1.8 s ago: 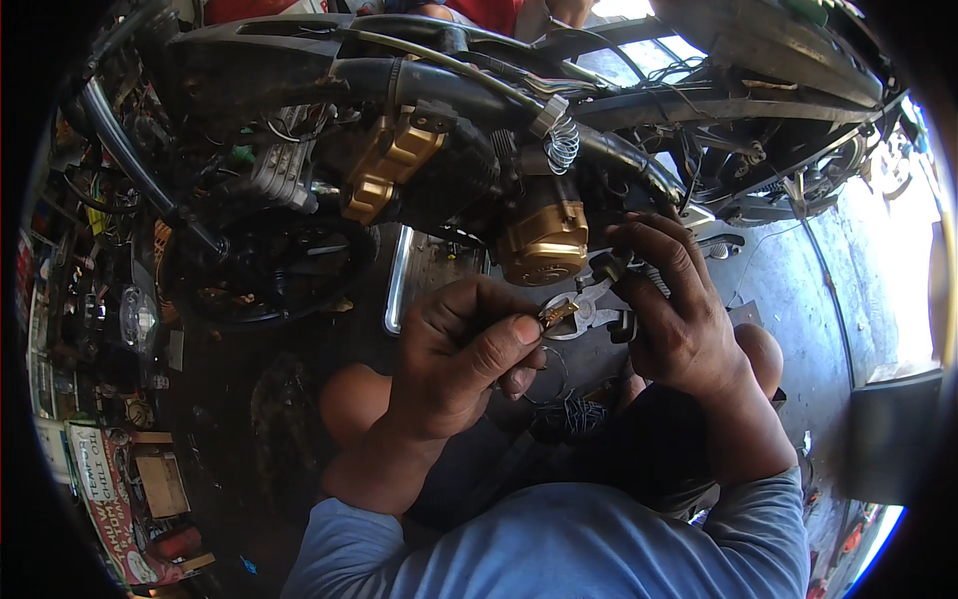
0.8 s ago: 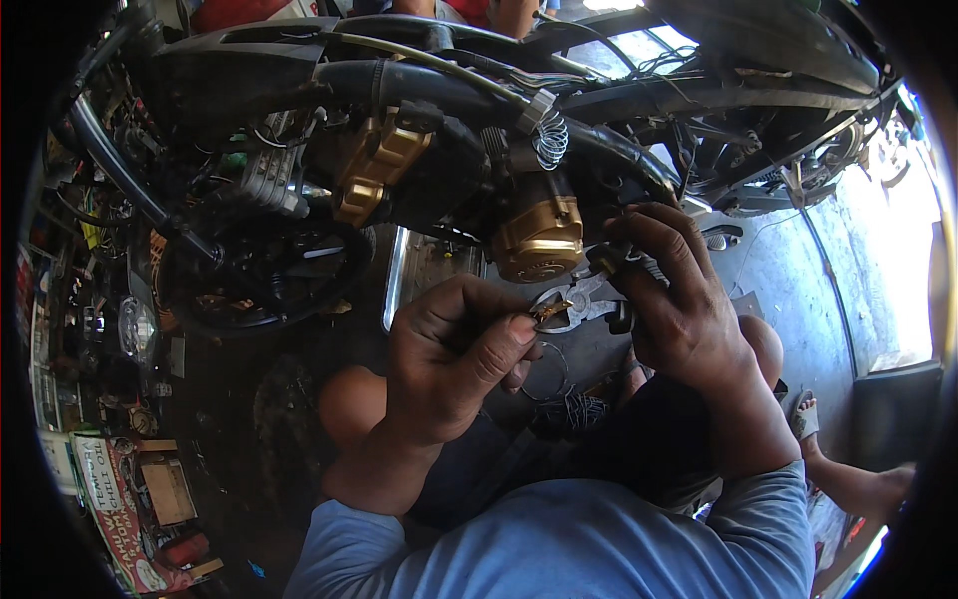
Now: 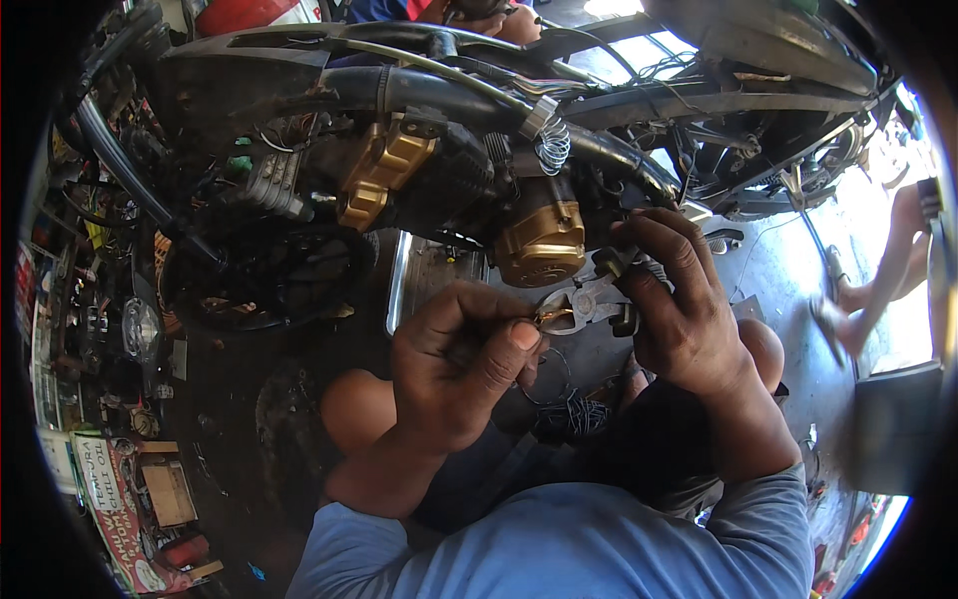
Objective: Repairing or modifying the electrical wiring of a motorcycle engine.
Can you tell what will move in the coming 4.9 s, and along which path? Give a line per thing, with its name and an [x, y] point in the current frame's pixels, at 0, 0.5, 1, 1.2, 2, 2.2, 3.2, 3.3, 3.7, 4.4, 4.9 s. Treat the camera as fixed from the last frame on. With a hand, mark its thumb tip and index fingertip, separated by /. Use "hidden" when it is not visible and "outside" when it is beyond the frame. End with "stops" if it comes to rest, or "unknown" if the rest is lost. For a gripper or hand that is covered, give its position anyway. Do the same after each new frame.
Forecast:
metal cutting pliers: [593, 302] [594, 303] [592, 305] [593, 306] [590, 304] [590, 302] [587, 304] [586, 304] [585, 303] [595, 302] [580, 288]
wire with brass terminal: [549, 316] [549, 316] [550, 320] [551, 321] [546, 317] [543, 315] [544, 315] [543, 316] [542, 315] [551, 314] [536, 292]
right hand: [639, 301]/[621, 266] [639, 294]/[629, 265] [637, 296]/[622, 261] [635, 295]/[622, 262] [632, 294]/[623, 260] [635, 300]/[624, 265] [631, 295]/[623, 264] [629, 293]/[622, 261] [631, 299]/[627, 272] [637, 303]/[636, 278] [640, 296]/[623, 275]

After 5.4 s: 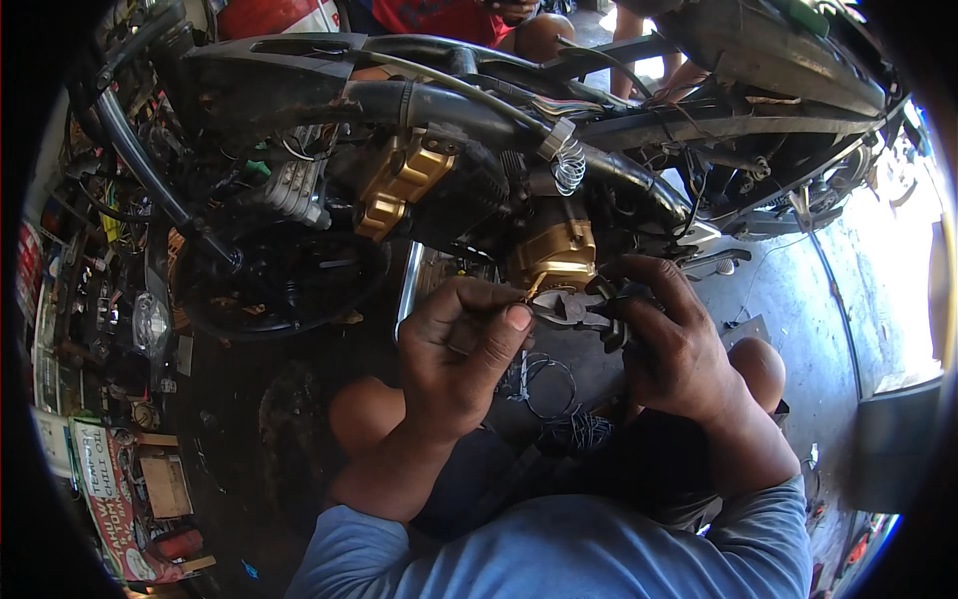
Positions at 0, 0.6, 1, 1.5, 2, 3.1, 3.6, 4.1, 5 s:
metal cutting pliers: [581, 310] [583, 311] [583, 312] [589, 317] [589, 318] [589, 327] [601, 287] hidden hidden
wire with brass terminal: [534, 288] [545, 297] [544, 300] [549, 308] [547, 316] [549, 326] [537, 267] [559, 282] [639, 119]
left hand: [519, 311]/[514, 303] [533, 323]/[520, 314] [529, 325]/[519, 314] [533, 329]/[523, 323] [534, 332]/[530, 332] [534, 337]/[530, 334] [521, 287]/[520, 281] [543, 290]/[550, 289] [636, 139]/[625, 135]
right hand: [638, 340]/[620, 308] [640, 348]/[615, 309] [635, 346]/[614, 306] [642, 343]/[623, 311] [642, 337]/[620, 299] [638, 342]/[632, 323] [672, 324]/[654, 291] [689, 460]/[705, 441] [682, 129]/[681, 104]

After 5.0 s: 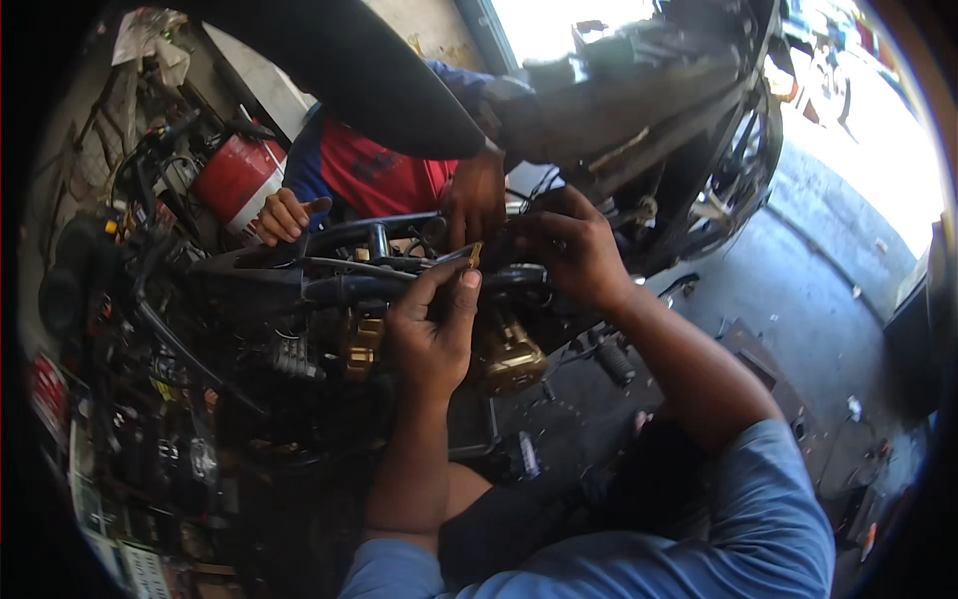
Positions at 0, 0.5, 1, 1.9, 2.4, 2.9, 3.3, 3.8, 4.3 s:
wire with brass terminal: [476, 255] [490, 270] [497, 265] [502, 274] [507, 273] [508, 270] stops
left hand: [474, 274]/[473, 269] [479, 275]/[473, 275] [487, 277]/[484, 276] [493, 283]/[489, 286] [499, 280]/[497, 278] [501, 276]/[500, 275] [501, 276]/[500, 277] [508, 270]/[508, 277] [510, 281]/[511, 290]
right hand: [531, 232]/[521, 213] [538, 252]/[507, 234] [536, 260]/[500, 236] [536, 268]/[513, 251] [533, 266]/[518, 250] [530, 269]/[522, 256] [530, 267]/[523, 257] [530, 260]/[524, 252] [558, 239]/[547, 214]

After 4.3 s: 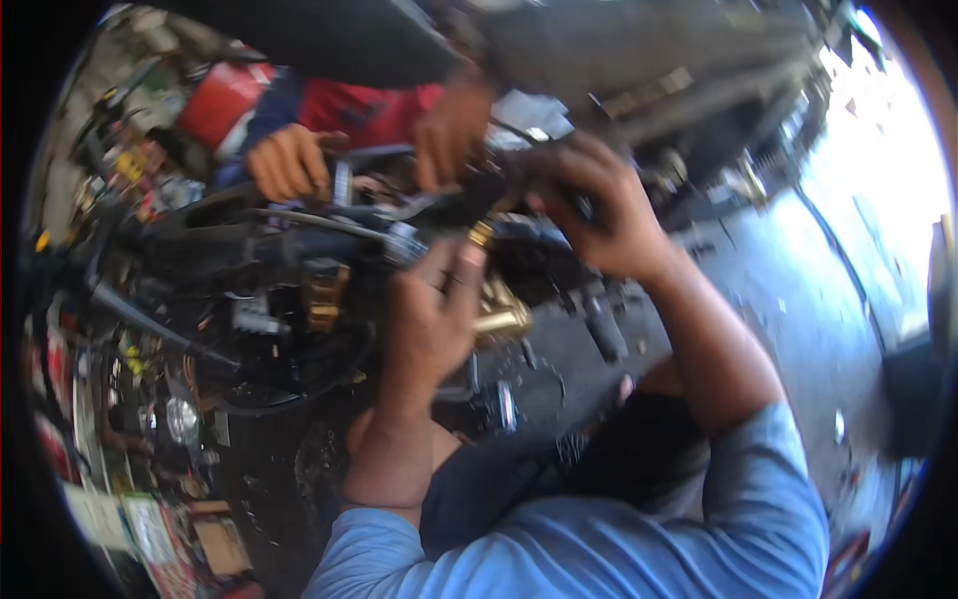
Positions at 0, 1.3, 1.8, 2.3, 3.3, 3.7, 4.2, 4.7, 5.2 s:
wire with brass terminal: [481, 235] [440, 220] [454, 236] [491, 222] [503, 225] [503, 225] [503, 225] [503, 225] [496, 235]
roll of black electrical tape: hidden [775, 419] [765, 409] [676, 210] [529, 277] [530, 261] [547, 258] [516, 270] [526, 271]
left hand: [472, 248]/[476, 254] [484, 315]/[472, 265] [470, 318]/[454, 259] [499, 296]/[497, 243] [531, 324]/[491, 239] [519, 307]/[501, 260] [537, 297]/[514, 287] [492, 317]/[479, 305] [482, 281]/[487, 267]
right hand: [538, 198]/[525, 165] [760, 423]/[784, 422] [764, 409]/[775, 413] [740, 223]/[715, 182] [577, 324]/[541, 290] [553, 306]/[540, 268] [572, 289]/[553, 236] [520, 299]/[532, 261] [520, 276]/[523, 268]

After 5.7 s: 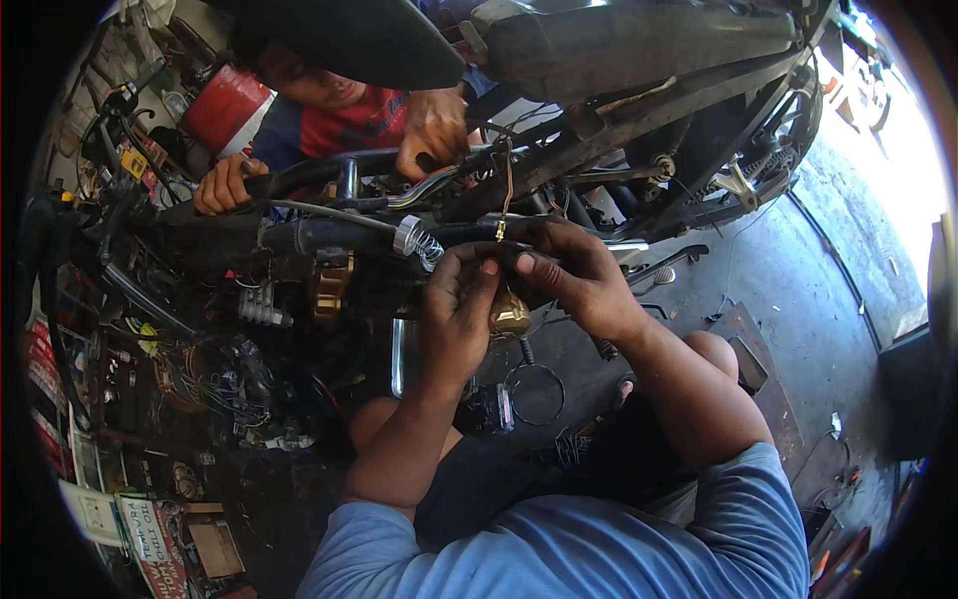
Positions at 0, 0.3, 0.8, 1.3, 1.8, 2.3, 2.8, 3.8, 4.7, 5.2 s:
wire with brass terminal: [500, 231] [504, 230] [509, 232] [501, 239] [487, 250] [501, 249] [510, 240] [531, 233] [519, 235] [515, 240]
roll of black electrical tape: [527, 259] [523, 254] [527, 264] [514, 277] [503, 275] [512, 271] [470, 240] [539, 271] [485, 235] [461, 224]
left hand: [490, 256]/[496, 249] [490, 259]/[493, 253] [492, 253]/[496, 254] [485, 248]/[491, 255] [487, 259]/[474, 260] [490, 269]/[481, 265] [486, 275]/[482, 269] [503, 257]/[507, 267] [494, 262]/[485, 254] [500, 269]/[489, 268]
right hand: [520, 261]/[519, 255] [516, 254]/[516, 256] [508, 255]/[512, 250] [524, 260]/[502, 236] [510, 259]/[483, 224] [522, 275]/[461, 242] [504, 279]/[453, 248] [571, 293]/[554, 249] [508, 268]/[461, 234] [470, 229]/[463, 180]

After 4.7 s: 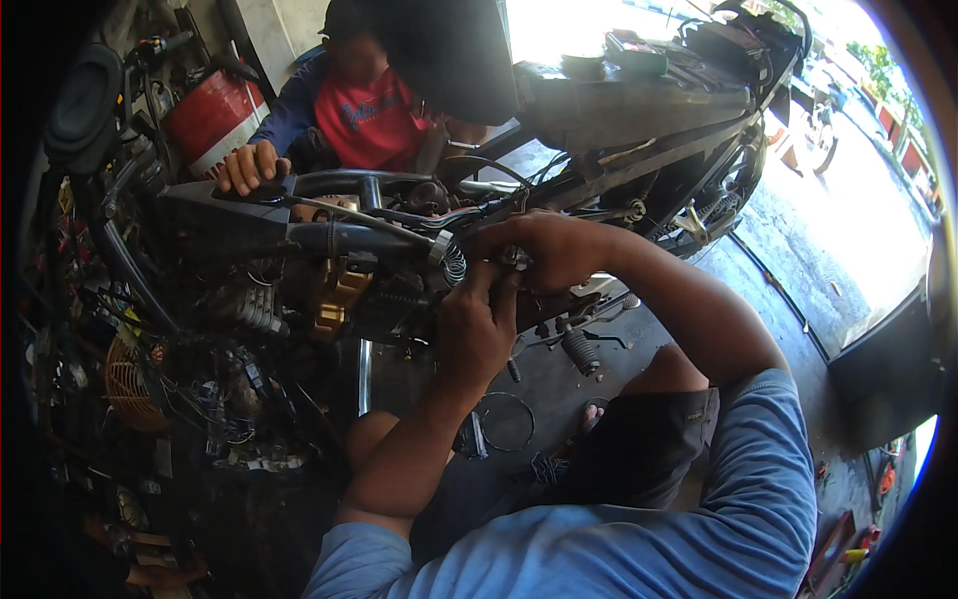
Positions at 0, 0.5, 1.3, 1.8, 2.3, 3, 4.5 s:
roll of black electrical tape: [501, 255] [484, 243] [539, 290] [513, 262] [483, 232] [540, 278] [536, 263]
left hand: [513, 277]/[502, 271] [515, 284]/[504, 283] [512, 265]/[505, 283] [519, 271]/[515, 269] [515, 278]/[509, 284] [503, 267]/[505, 281] [515, 253]/[516, 272]
right hand: [520, 284]/[479, 254] [496, 246]/[485, 207] [559, 301]/[535, 258] [524, 268]/[478, 234] [485, 226]/[476, 188] [539, 264]/[527, 240] [548, 253]/[524, 234]

